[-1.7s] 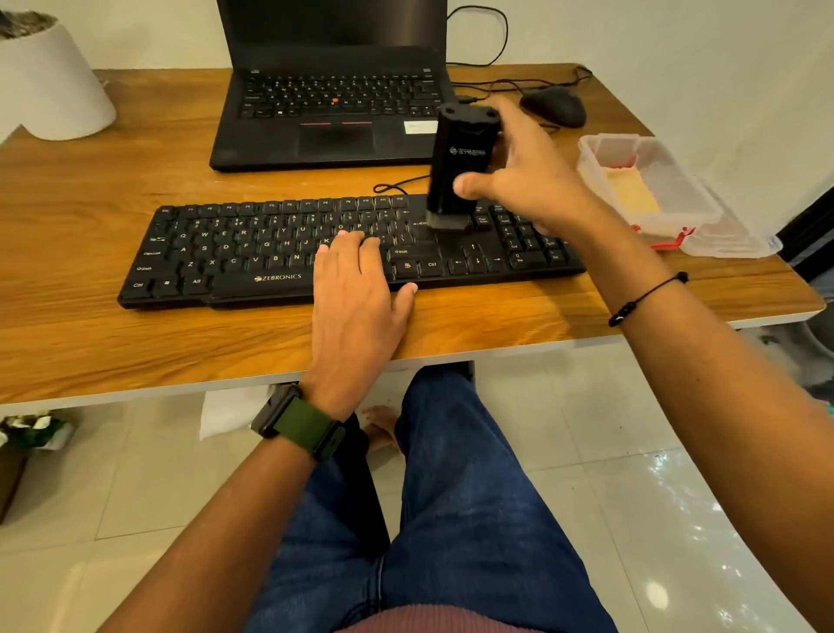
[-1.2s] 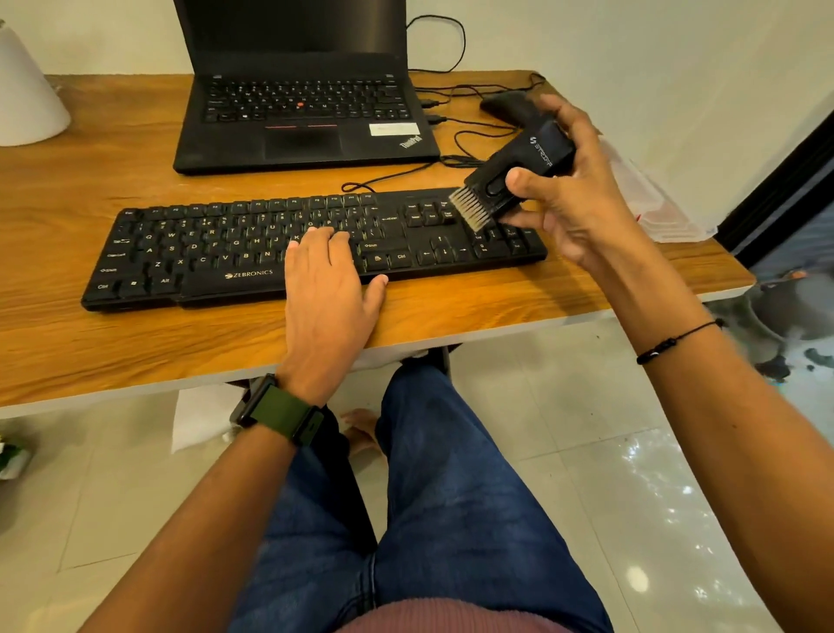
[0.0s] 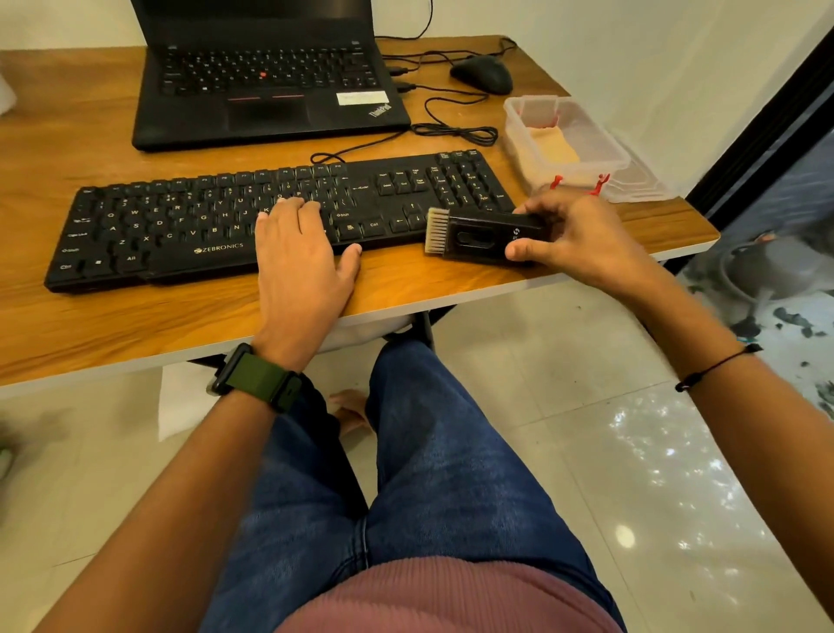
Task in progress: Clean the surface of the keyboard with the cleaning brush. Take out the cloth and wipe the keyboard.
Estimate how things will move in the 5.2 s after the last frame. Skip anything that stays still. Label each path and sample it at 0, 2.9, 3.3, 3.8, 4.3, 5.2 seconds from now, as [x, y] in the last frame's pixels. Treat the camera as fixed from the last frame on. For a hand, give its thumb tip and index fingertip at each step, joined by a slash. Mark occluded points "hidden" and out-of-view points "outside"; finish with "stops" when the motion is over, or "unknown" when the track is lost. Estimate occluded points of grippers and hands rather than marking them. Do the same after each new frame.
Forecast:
black cleaning brush: [490, 238] [465, 250] stops
beige cloth: [553, 146] [575, 136] [583, 52] [449, 46] [212, 144] [75, 177]
left hand: [352, 239]/[310, 197] [542, 101]/[559, 84] [557, 28]/[571, 58] [457, 49]/[456, 58] [201, 126]/[201, 124] [162, 241]/[77, 191]
right hand: [504, 247]/[505, 211] [558, 139]/[559, 134] [574, 68]/[574, 56] [434, 82]/[471, 31] [279, 153]/[210, 110] [112, 172]/[107, 169]

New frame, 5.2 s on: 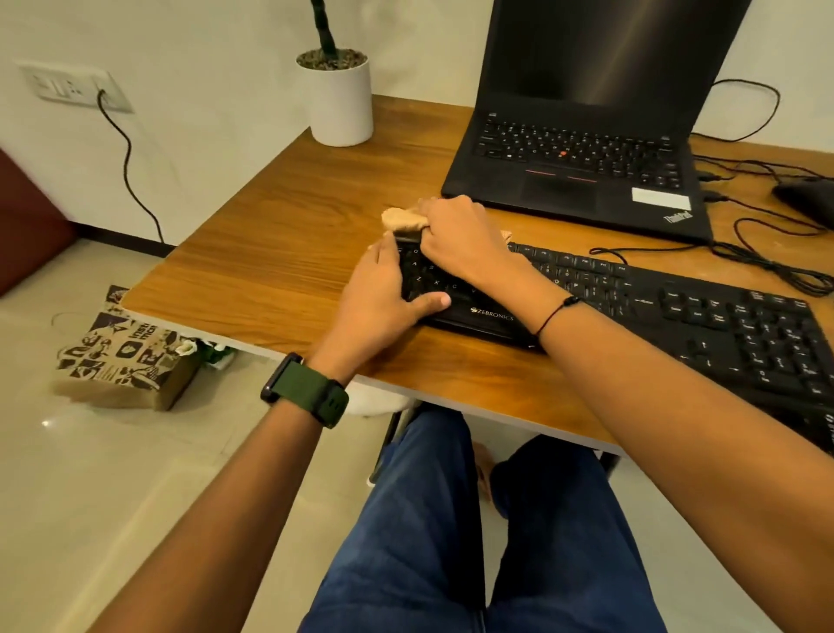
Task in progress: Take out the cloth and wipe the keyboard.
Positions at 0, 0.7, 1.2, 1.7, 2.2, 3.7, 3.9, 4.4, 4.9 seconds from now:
beige cloth: [410, 219] [396, 225] [401, 233] [414, 217] [456, 227] [520, 257] [579, 272] [596, 277] [573, 274]
left hand: [448, 291]/[406, 229] [457, 313]/[361, 214] [459, 313]/[363, 216] [459, 312]/[378, 219] [458, 313]/[382, 224] stops
right hand: [433, 221]/[425, 214] [421, 228]/[380, 220] [436, 232]/[386, 223] [449, 209]/[402, 198] [495, 211]/[444, 197] [566, 253]/[514, 236] [623, 267]/[568, 252] [642, 274]/[584, 256] [617, 272]/[565, 252]

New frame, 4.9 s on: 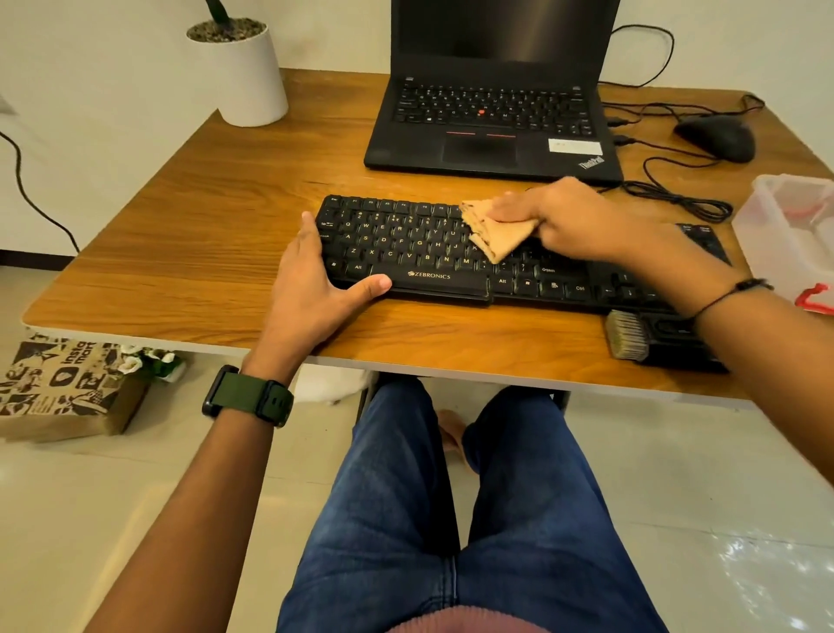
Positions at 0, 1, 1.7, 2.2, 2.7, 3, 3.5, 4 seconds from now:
beige cloth: [498, 227] [519, 218] [503, 228] [508, 221] [492, 212] [441, 182] [388, 195] [319, 199]
right hand: [537, 219]/[488, 206] [549, 218]/[524, 204] [524, 239]/[515, 226] [523, 238]/[528, 228] [517, 220]/[526, 210] [479, 184]/[482, 177] [412, 198]/[417, 183] [343, 204]/[345, 197]

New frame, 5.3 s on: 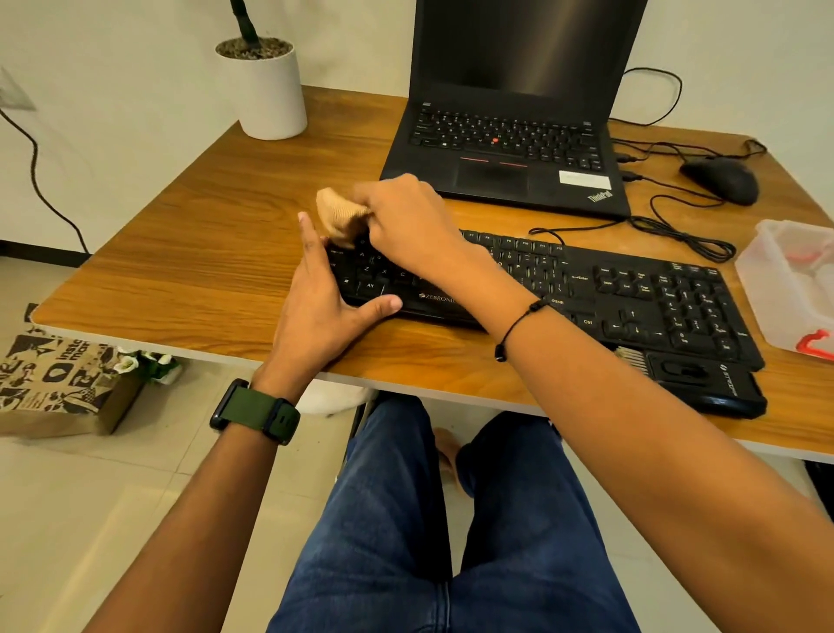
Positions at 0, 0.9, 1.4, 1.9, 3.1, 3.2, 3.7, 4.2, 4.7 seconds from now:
beige cloth: [341, 215] [346, 268] [348, 281] [346, 274] [483, 288] [511, 290] [425, 262] [436, 257] [487, 271]
left hand: [406, 295]/[299, 207] [398, 294]/[279, 202] [387, 309]/[280, 204] [369, 298]/[262, 205] [383, 314]/[380, 301] [383, 314]/[380, 300] [380, 315]/[379, 299] stops
right hand: [374, 209]/[348, 203] [371, 299]/[373, 295] [378, 287]/[348, 301] [393, 271]/[340, 273] [522, 296]/[466, 287] [552, 296]/[494, 287] [470, 256]/[419, 256] [486, 250]/[429, 249] [535, 263]/[482, 262]

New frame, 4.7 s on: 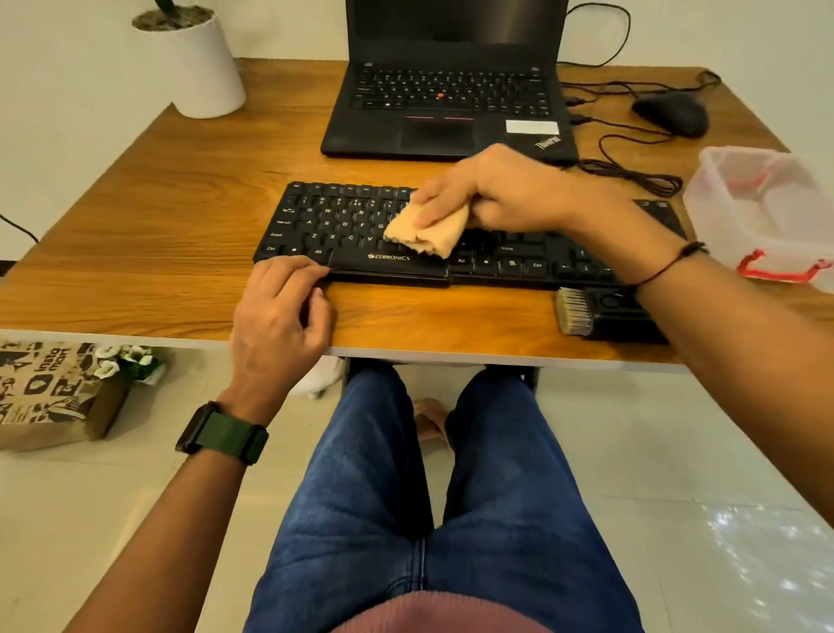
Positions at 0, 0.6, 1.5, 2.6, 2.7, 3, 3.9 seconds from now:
beige cloth: [427, 226] [472, 246] [625, 234] [599, 200] [621, 197] [583, 203] [628, 209]
left hand: [316, 282]/[319, 267] [316, 285]/[320, 267] [314, 282]/[322, 265] [315, 283]/[322, 267] [315, 283]/[322, 267] [314, 284]/[322, 267] [380, 276]/[363, 239]
right hand: [474, 212]/[421, 217] [522, 231]/[464, 237] [660, 233]/[617, 238] [637, 190]/[591, 193] [661, 182]/[612, 187] [615, 200]/[575, 196] [665, 210]/[624, 186]

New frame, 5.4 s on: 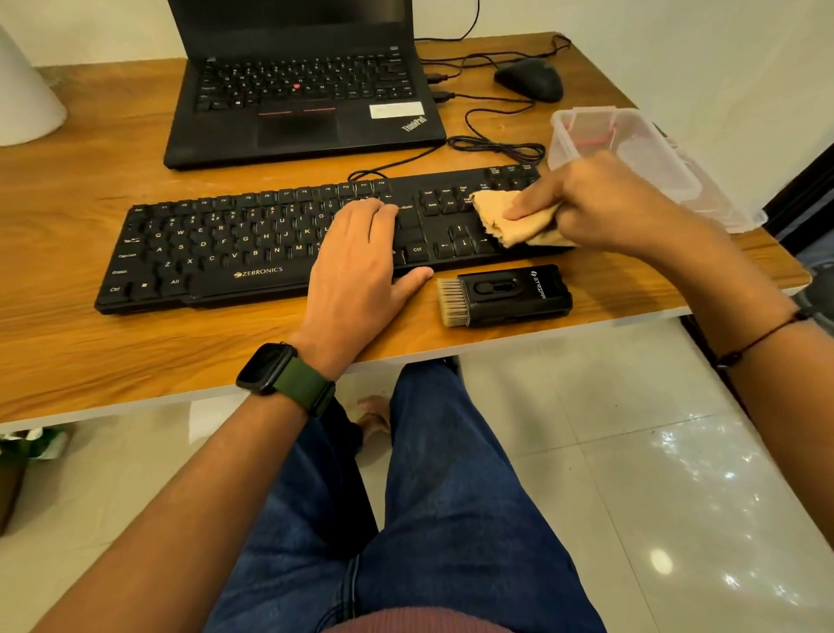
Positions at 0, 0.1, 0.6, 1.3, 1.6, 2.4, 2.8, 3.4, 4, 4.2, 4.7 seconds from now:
beige cloth: [516, 218] [519, 199] [517, 216] [481, 201] [530, 227] [494, 164] [491, 170] [519, 160] [470, 176] [420, 174] [276, 295]
left hand: [425, 267]/[387, 207] [425, 268]/[383, 208] [426, 268]/[374, 209] [431, 266]/[372, 212] [431, 263]/[373, 213] [428, 264]/[371, 213] [427, 267]/[371, 214] [434, 260]/[380, 214] [410, 221]/[382, 190] [354, 145]/[345, 142] [236, 310]/[234, 290]
right hand: [540, 210]/[507, 202] [546, 182]/[512, 172] [544, 194]/[499, 194] [514, 184]/[473, 183] [550, 222]/[518, 218] [507, 137]/[477, 141] [507, 161]/[477, 160] [542, 145]/[514, 131] [461, 148]/[454, 150] [414, 153]/[387, 147] [293, 274]/[267, 268]

